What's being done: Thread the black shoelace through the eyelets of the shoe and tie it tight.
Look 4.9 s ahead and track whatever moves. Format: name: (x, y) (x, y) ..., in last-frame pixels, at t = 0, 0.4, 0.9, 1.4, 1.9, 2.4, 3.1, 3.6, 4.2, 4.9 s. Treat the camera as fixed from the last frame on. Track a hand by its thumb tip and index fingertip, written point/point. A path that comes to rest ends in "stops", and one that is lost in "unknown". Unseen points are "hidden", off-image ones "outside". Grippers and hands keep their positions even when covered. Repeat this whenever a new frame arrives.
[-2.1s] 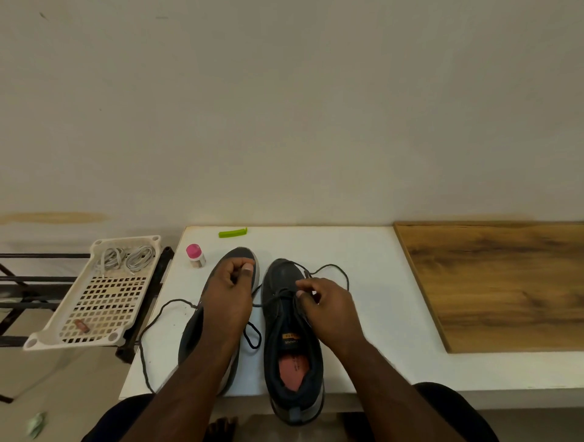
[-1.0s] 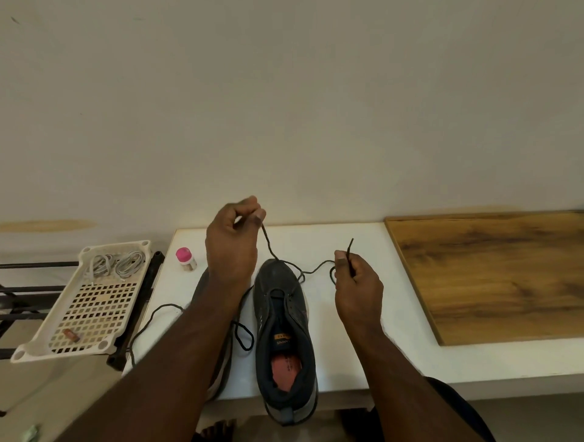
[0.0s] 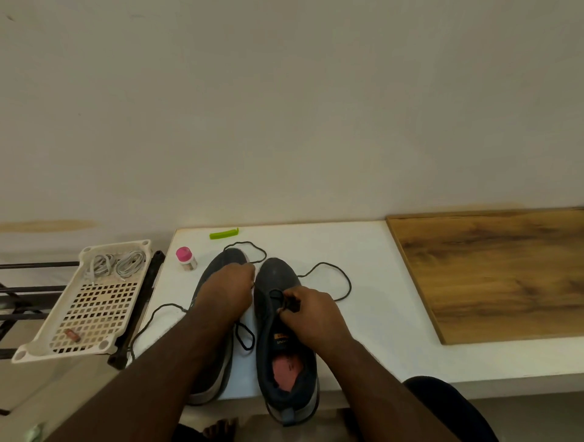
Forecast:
black shoelace: (299, 276) (297, 273) (304, 269) (296, 272) (284, 290) (274, 258) (275, 292) (291, 287) (303, 250) (298, 264)
left hand: (248, 280)/(250, 280) (273, 288)/(279, 289) (278, 302)/(278, 285) (282, 300)/(281, 282) (283, 296)/(279, 296) (282, 298)/(283, 297) (278, 299)/(294, 282) (280, 287)/(286, 282) (294, 269)/(299, 275) (288, 290)/(293, 299)
right hand: (280, 308)/(280, 294) (297, 287)/(290, 288) (287, 301)/(295, 272) (285, 299)/(289, 282) (286, 289)/(292, 265) (284, 283)/(294, 263) (283, 287)/(276, 302) (295, 275)/(299, 293) (340, 231)/(328, 239) (317, 246)/(301, 259)

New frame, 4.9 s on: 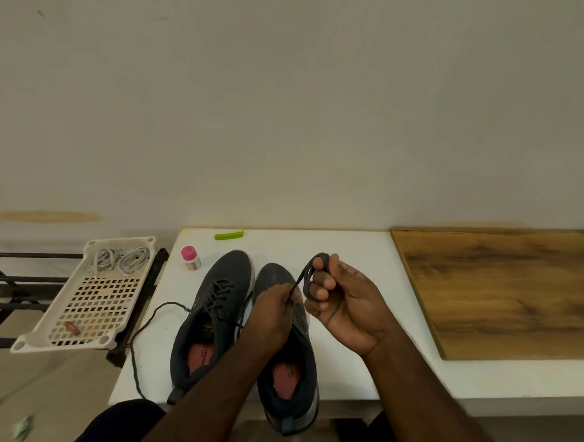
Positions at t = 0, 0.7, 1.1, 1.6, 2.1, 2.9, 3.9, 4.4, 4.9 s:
black shoelace: (306, 271) (301, 292) (304, 291) (304, 278) (324, 267) (296, 287) (299, 285) (303, 275) (287, 275)
left hand: (292, 295)/(297, 305) (296, 301)/(307, 306) (299, 296)/(308, 294) (252, 268)/(259, 268) (305, 281)/(308, 241) (226, 235)/(234, 229) (287, 287)/(283, 287) (279, 274)/(282, 272) (277, 311)/(273, 319)
right hand: (327, 254)/(311, 266) (306, 286)/(300, 303) (313, 276)/(308, 291) (361, 260)/(348, 266) (340, 261)/(327, 265) (350, 275)/(350, 262) (338, 295)/(323, 269) (357, 267)/(354, 254) (300, 302)/(294, 297)

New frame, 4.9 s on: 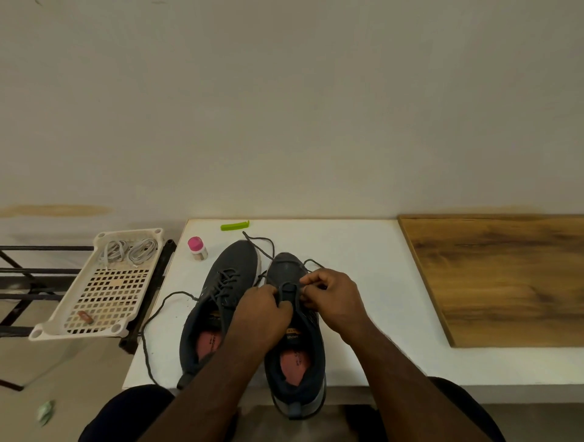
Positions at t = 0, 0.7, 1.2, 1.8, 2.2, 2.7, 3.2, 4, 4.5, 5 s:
black shoelace: (292, 263) (294, 266) (296, 265) (296, 265) (296, 265) (295, 264) (293, 280) (282, 293) (285, 284) (282, 292)
left hand: (282, 300)/(279, 307) (284, 297)/(284, 296) (281, 296)/(285, 296) (271, 294)/(281, 298) (276, 290)/(285, 293) (283, 293)/(287, 295) (260, 273)/(269, 278) (239, 254)/(250, 263) (269, 272)/(268, 282) (278, 299)/(281, 303)
right hand: (306, 290)/(300, 286) (298, 295)/(295, 289) (295, 297)/(289, 289) (297, 295)/(294, 287) (298, 294)/(296, 287) (305, 285)/(306, 275) (291, 313)/(288, 304) stops

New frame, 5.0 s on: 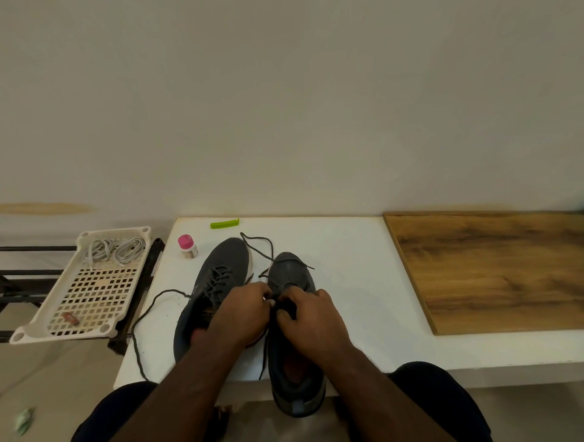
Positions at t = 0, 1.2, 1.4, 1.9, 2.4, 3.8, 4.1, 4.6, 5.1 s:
black shoelace: (275, 287) (273, 282) (272, 282) (275, 282) (283, 279) (289, 281) (286, 281) (292, 281) (295, 281)
dark grey sneaker with pink insole: (295, 330) (293, 329) (294, 329) (297, 330) (307, 322) stops
left hand: (272, 294)/(274, 298) (256, 269)/(258, 274) (273, 291)/(273, 290) (256, 276)/(258, 276) (276, 258)/(264, 248) (291, 244)/(296, 246) (287, 253)/(293, 242) (294, 264)/(296, 264) (293, 257)/(297, 258)
right hand: (280, 305)/(281, 297) (306, 293)/(302, 285) (300, 291)/(301, 286) (291, 310)/(300, 280) (309, 290)/(315, 270) (297, 276)/(298, 260) (300, 278)/(290, 276) (301, 294)/(311, 280) (316, 284)/(316, 290)

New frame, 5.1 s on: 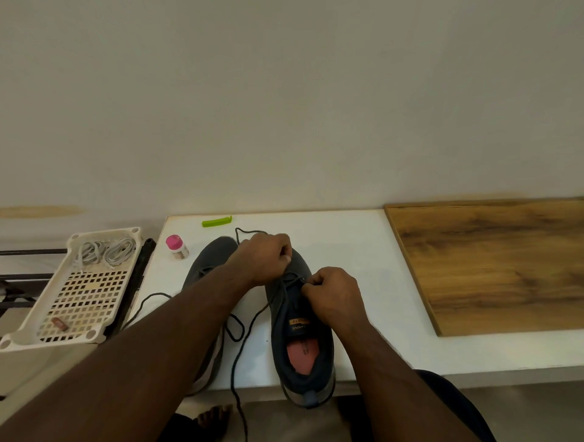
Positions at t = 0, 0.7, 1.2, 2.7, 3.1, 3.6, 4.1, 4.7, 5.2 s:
dark grey sneaker with pink insole: (300, 323) (296, 323) (297, 325) (288, 326) (286, 324) (283, 325) stops
left hand: (284, 256)/(287, 257) (286, 275)/(288, 274) (291, 281)/(295, 279) (283, 283)/(289, 282) (285, 290)/(288, 276) (269, 281)/(282, 275) (279, 297)/(272, 307) (255, 277)/(260, 277) (273, 287)/(274, 283)
right hand: (308, 284)/(309, 292) (308, 289)/(301, 290) (309, 292)/(304, 288) (302, 282)/(297, 290) (300, 286)/(297, 286) (305, 282)/(302, 283) (314, 276)/(311, 278) (309, 283)/(307, 283) (300, 281)/(299, 288)

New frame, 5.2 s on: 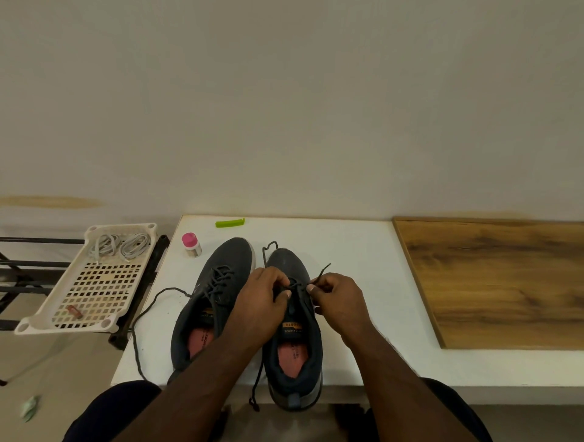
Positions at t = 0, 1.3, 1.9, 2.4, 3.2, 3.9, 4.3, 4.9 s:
black shoelace: (297, 283) (299, 279) (299, 280) (299, 279) (303, 279) (304, 278) (309, 278) (299, 279)
left hand: (286, 288)/(287, 285) (309, 309)/(313, 293) (309, 310)/(312, 295) stops
right hand: (311, 285)/(310, 291) (314, 277)/(310, 277) (310, 283)/(303, 272) (311, 278)/(308, 278) (319, 265)/(318, 267) (310, 276)/(318, 269) (327, 259)/(331, 241) (308, 276)/(315, 258)

